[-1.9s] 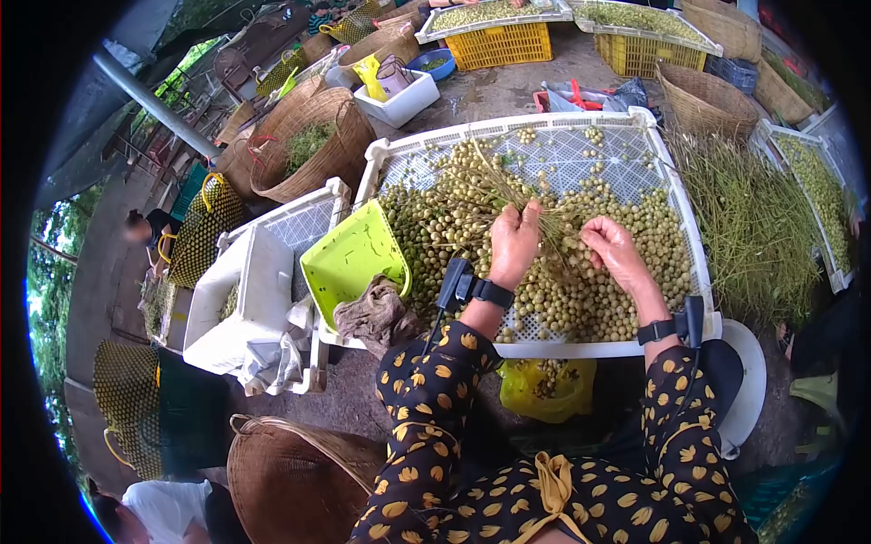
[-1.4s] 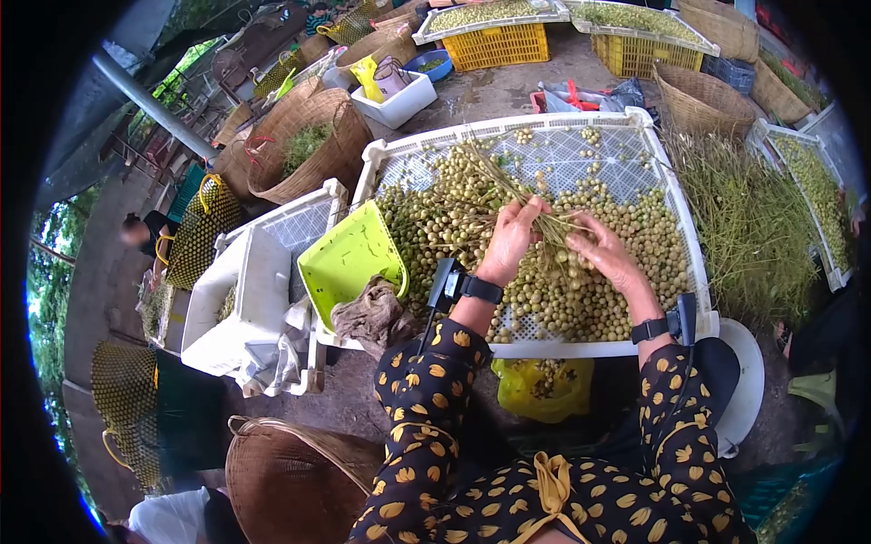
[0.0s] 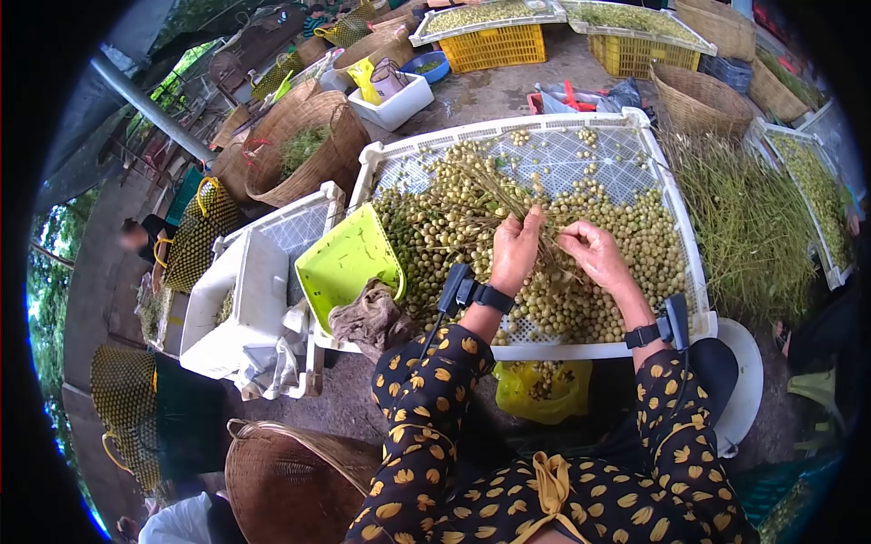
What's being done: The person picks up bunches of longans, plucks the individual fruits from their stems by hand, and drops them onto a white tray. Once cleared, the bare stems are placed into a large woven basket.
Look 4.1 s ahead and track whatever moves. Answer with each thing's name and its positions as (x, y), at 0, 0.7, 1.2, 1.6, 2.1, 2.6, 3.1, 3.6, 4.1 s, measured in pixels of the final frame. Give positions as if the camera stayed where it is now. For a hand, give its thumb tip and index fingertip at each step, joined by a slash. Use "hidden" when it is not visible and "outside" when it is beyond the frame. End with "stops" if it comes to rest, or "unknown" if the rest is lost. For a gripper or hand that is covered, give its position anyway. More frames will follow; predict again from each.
bunch of longan stems: (525, 216) (544, 228) (524, 214) (533, 218) (524, 214) (526, 213) (534, 213) (531, 215) (542, 218)
left hand: (537, 209)/(543, 221) (555, 218)/(540, 241) (532, 201)/(542, 211) (541, 208)/(551, 217) (530, 199)/(541, 213) (524, 195)/(536, 208) (542, 202)/(552, 216) (530, 204)/(542, 216) (557, 210)/(567, 225)
right hand: (561, 238)/(561, 236) (559, 244)/(560, 242) (589, 227)/(586, 227) (569, 245)/(563, 233) (573, 243)/(568, 247) (588, 230)/(582, 236) (572, 241)/(564, 234) (583, 242)/(579, 235) (571, 240)/(560, 223)

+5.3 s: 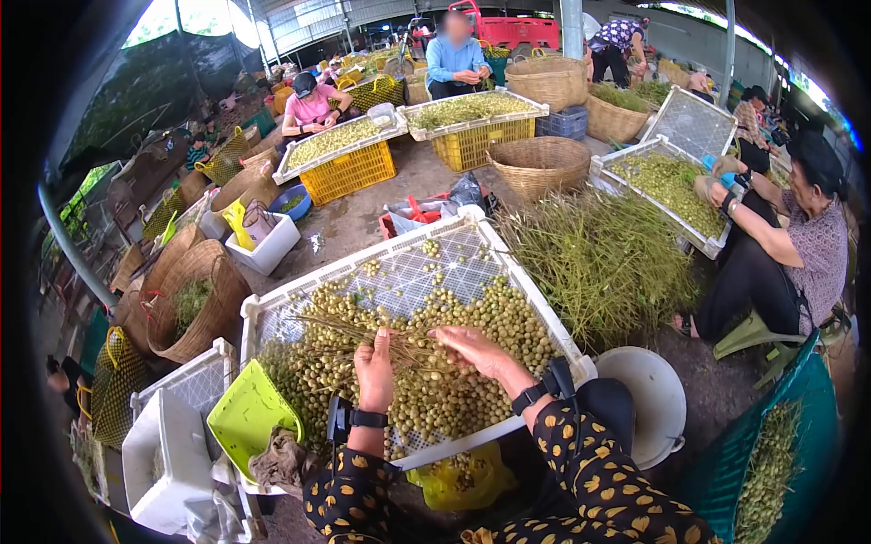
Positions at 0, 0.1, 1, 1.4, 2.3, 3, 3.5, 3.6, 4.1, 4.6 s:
bunch of longan stems: (384, 340) (384, 341) (362, 343) (389, 344) (367, 340) (341, 339) (375, 342) (381, 342) (376, 339) (384, 340)
left hand: (383, 330)/(396, 337) (384, 328)/(398, 334) (364, 332)/(377, 334) (392, 334)/(398, 348) (367, 327)/(381, 333) (339, 326)/(354, 330) (378, 330)/(390, 336) (385, 329)/(397, 336) (373, 327)/(385, 334) (384, 328)/(395, 334)
right hand: (437, 336)/(432, 335) (427, 350)/(423, 344) (432, 350)/(432, 339) (433, 360)/(429, 348) (435, 346)/(431, 332) (453, 340)/(456, 342) (433, 338)/(431, 340) (439, 333)/(435, 336) (425, 358)/(419, 336) (437, 354)/(428, 343)

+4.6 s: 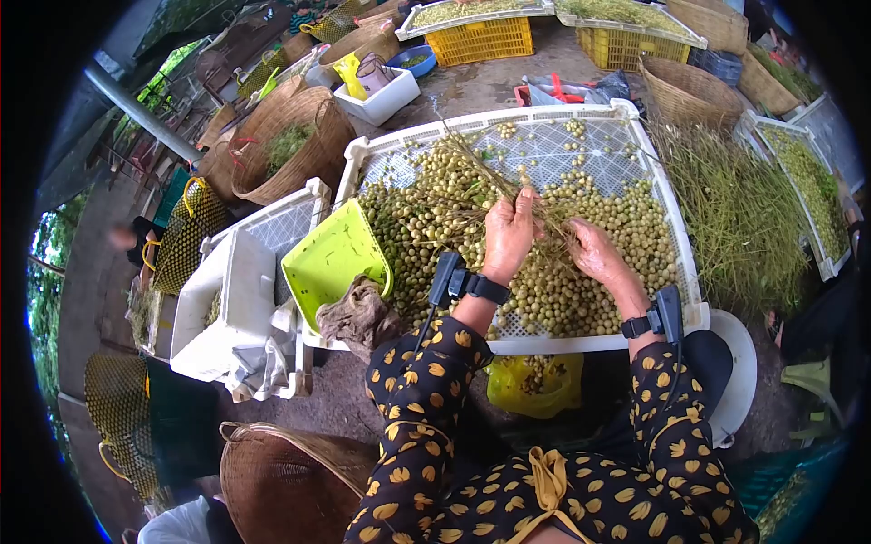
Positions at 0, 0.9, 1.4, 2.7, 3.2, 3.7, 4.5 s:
bunch of longan stems: (520, 204) (515, 198) (512, 201) (534, 216) (545, 207) (577, 227) (541, 212)
left hand: (528, 190)/(537, 200) (516, 181)/(530, 191) (514, 184)/(528, 197) (550, 205)/(547, 211) (555, 205)/(551, 204) (588, 240)/(582, 234) (557, 211)/(559, 213)
right hand: (572, 239)/(565, 223) (550, 240)/(554, 212) (573, 230)/(569, 217) (567, 213)/(569, 208) (581, 208)/(577, 209) (599, 214)/(592, 222) (577, 217)/(574, 220)

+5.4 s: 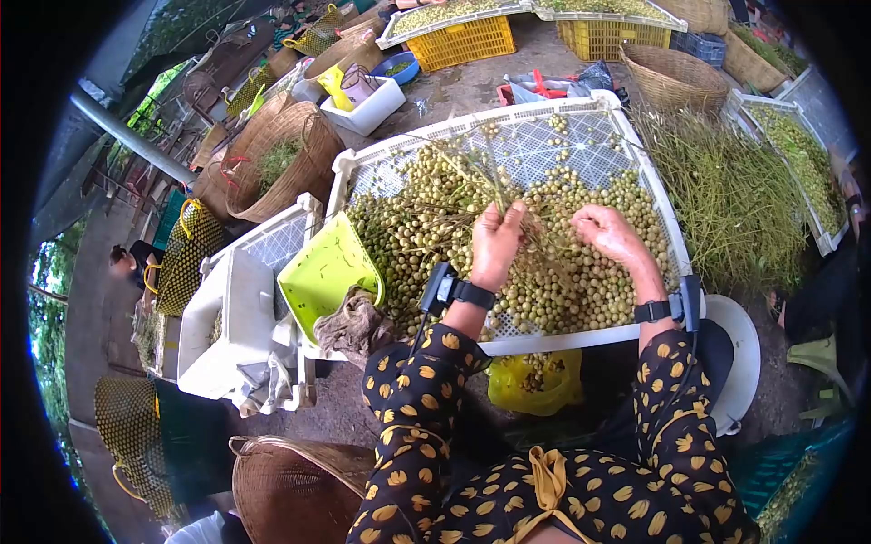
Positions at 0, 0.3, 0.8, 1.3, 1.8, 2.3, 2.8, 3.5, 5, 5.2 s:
bunch of longan stems: (509, 212) (511, 212) (531, 208) (511, 194) (512, 181) (497, 201) (500, 198) (518, 204) (494, 208) (472, 205)
left hand: (521, 203)/(523, 210) (525, 203)/(526, 207) (529, 212)/(522, 215) (508, 200)/(500, 205) (506, 189)/(500, 194) (501, 195)/(506, 202) (502, 190)/(506, 196) (530, 199)/(527, 197) (494, 192)/(498, 200) (473, 188)/(480, 195)
right hand: (576, 225)/(574, 225) (556, 246)/(543, 230) (551, 239)/(546, 229) (556, 231)/(550, 215) (566, 209)/(560, 198) (573, 224)/(564, 215) (576, 227)/(572, 225) (554, 239)/(559, 230) (567, 233)/(565, 227) (579, 234)/(575, 226)

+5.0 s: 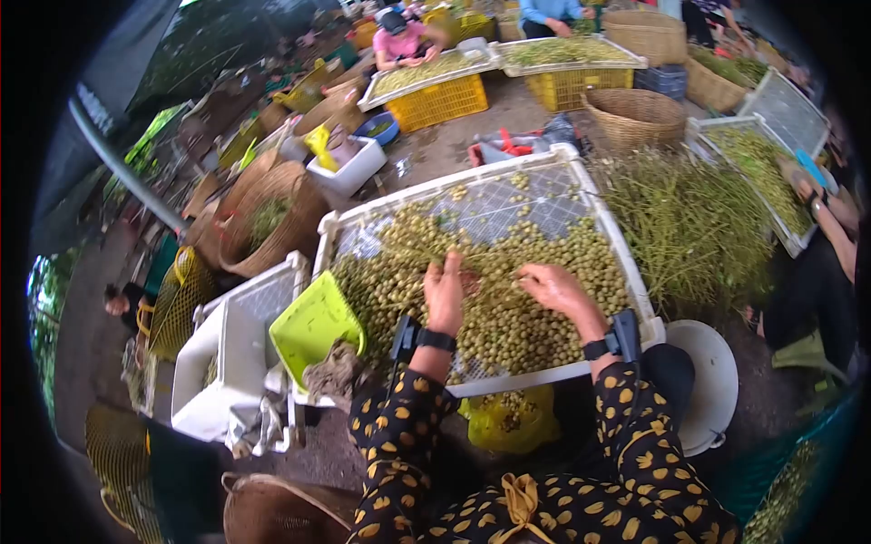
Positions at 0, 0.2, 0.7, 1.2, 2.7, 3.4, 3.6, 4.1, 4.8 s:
bunch of longan stems: (456, 265) (436, 264) (469, 263) (468, 265) (445, 258) (440, 259) (453, 261) (465, 266) (459, 266)
left hand: (454, 252)/(459, 258) (436, 249)/(443, 255) (479, 255)/(485, 260) (482, 260)/(484, 264) (452, 249)/(456, 252) (447, 249)/(454, 251) (459, 251)/(468, 254) (478, 258)/(482, 265) (471, 254)/(474, 260)
right hand: (522, 282)/(521, 277) (534, 282)/(531, 275) (499, 283)/(494, 263) (517, 275)/(521, 275) (520, 267)/(517, 251) (528, 260)/(526, 256) (506, 281)/(503, 265) (506, 291)/(502, 279) (512, 285)/(517, 281)

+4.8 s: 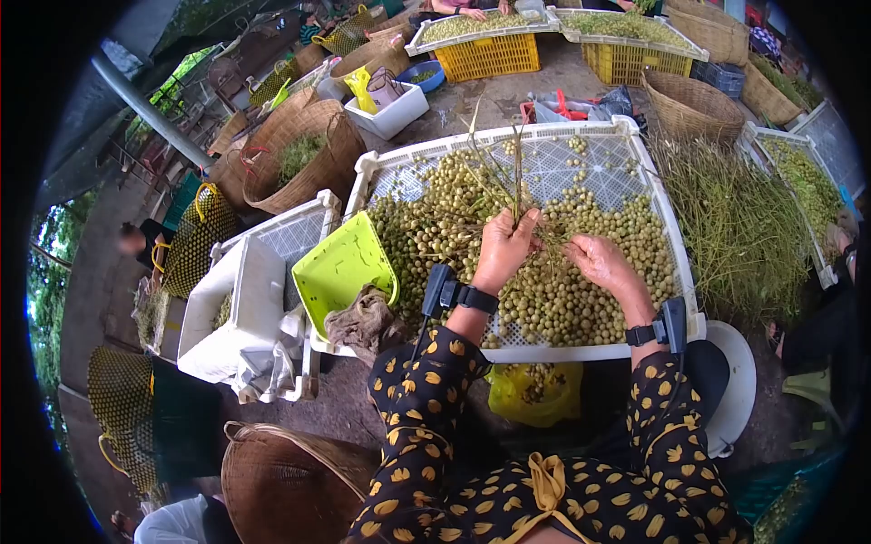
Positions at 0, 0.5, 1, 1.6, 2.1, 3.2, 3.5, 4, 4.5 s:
bunch of longan stems: (519, 222) (511, 219) (511, 216) (508, 216) (489, 209) (509, 218) (497, 214) (494, 214) (506, 217)
left hand: (537, 211)/(537, 218) (527, 208)/(528, 214) (523, 207)/(528, 215) (520, 205)/(526, 215) (498, 198)/(505, 207) (519, 209)/(522, 216) (506, 205)/(508, 213) (494, 200)/(497, 210) (514, 205)/(515, 215)
right hand: (570, 252)/(574, 249) (588, 245)/(589, 239) (588, 226)/(579, 221) (585, 224)/(575, 216) (613, 213)/(606, 210) (567, 247)/(562, 246) (570, 252)/(568, 263) (581, 240)/(567, 243) (568, 241)/(553, 232)

